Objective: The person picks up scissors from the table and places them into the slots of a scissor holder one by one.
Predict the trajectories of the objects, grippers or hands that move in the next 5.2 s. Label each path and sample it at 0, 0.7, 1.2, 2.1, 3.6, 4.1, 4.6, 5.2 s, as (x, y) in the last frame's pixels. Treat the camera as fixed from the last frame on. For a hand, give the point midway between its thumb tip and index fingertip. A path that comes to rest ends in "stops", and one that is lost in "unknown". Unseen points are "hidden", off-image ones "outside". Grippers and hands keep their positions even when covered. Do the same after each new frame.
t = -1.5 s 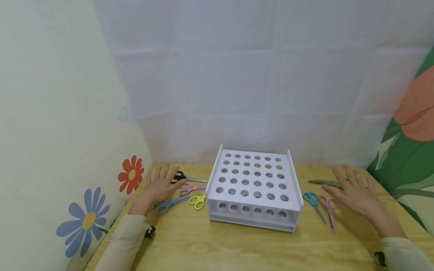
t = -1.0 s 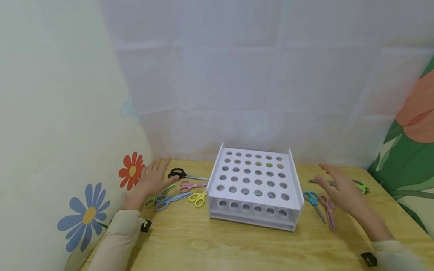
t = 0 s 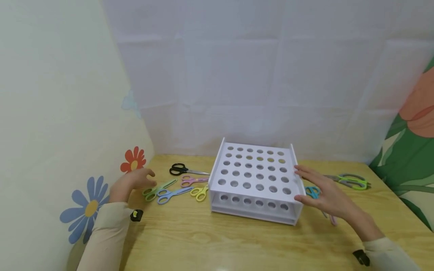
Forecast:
light green small scissors: (157, 190) (157, 190) (157, 190) (158, 179) (158, 171) (161, 165) (167, 159) (175, 153)
left hand: (148, 180) (139, 190) (140, 189) (142, 174) (149, 158) (155, 153) (163, 148) (167, 141)
right hand: (288, 185) (287, 183) (287, 181) (289, 174) (290, 168) stops

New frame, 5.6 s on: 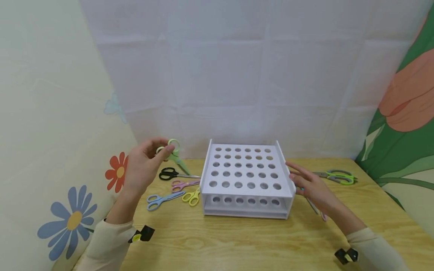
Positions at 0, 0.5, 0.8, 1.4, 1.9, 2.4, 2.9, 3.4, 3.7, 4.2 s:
light green small scissors: (175, 156) (190, 160) (200, 167) (209, 177) (213, 181) stops
left hand: (164, 146) (179, 152) (190, 159) (203, 170) (208, 177) (209, 177) (202, 167) (182, 159) (177, 166) (173, 180)

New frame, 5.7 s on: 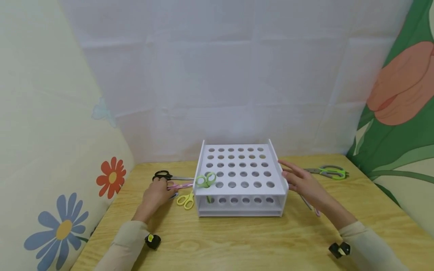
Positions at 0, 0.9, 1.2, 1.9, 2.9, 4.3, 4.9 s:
pink small scissors: (178, 186) (177, 184) (178, 180) (180, 178) (179, 177) (182, 172) (182, 167)
left hand: (163, 187) (165, 181) (166, 175) (171, 170) (172, 167) (177, 161) (174, 155)

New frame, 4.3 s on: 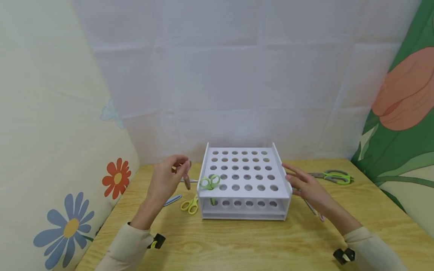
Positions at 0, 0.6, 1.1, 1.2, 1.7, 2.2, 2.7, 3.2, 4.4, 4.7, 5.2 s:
pink small scissors: (186, 174) (186, 169) (182, 162) (181, 161) (190, 162) (198, 165) (203, 167) (201, 166) (210, 171) stops
left hand: (181, 162) (179, 157) (174, 152) (172, 151) (176, 152) (186, 158) (189, 161) (188, 161) (199, 167) stops

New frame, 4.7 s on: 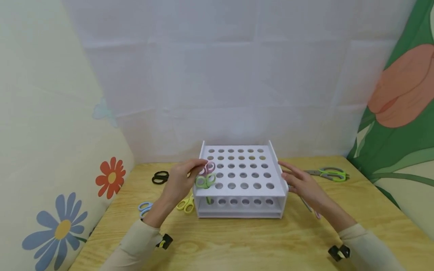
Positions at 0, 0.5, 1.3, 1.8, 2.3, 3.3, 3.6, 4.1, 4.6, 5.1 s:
black-handled scissors: (166, 178) (166, 178) (166, 178) (166, 178) (166, 178) (169, 177) (171, 176) (173, 176) (172, 172) (178, 164)
left hand: (196, 166) (196, 166) (174, 156) (158, 162) (150, 174) (148, 184) (151, 183) (153, 182) (153, 175) (156, 163)

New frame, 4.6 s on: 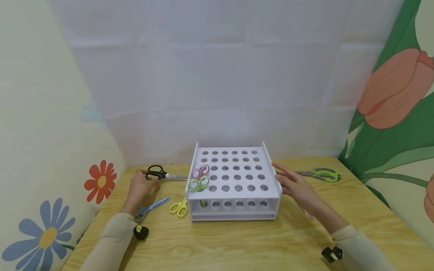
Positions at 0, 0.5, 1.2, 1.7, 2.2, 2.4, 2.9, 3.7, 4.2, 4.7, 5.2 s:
black-handled scissors: (164, 175) (170, 167) (174, 163) (173, 164) (173, 164) (175, 164) (175, 158) (171, 149) (166, 145) (178, 149) (185, 151)
left hand: (146, 178) (149, 165) (153, 157) (155, 154) (157, 152) (158, 152) (157, 146) (147, 138) (141, 134) (152, 140) (161, 144)

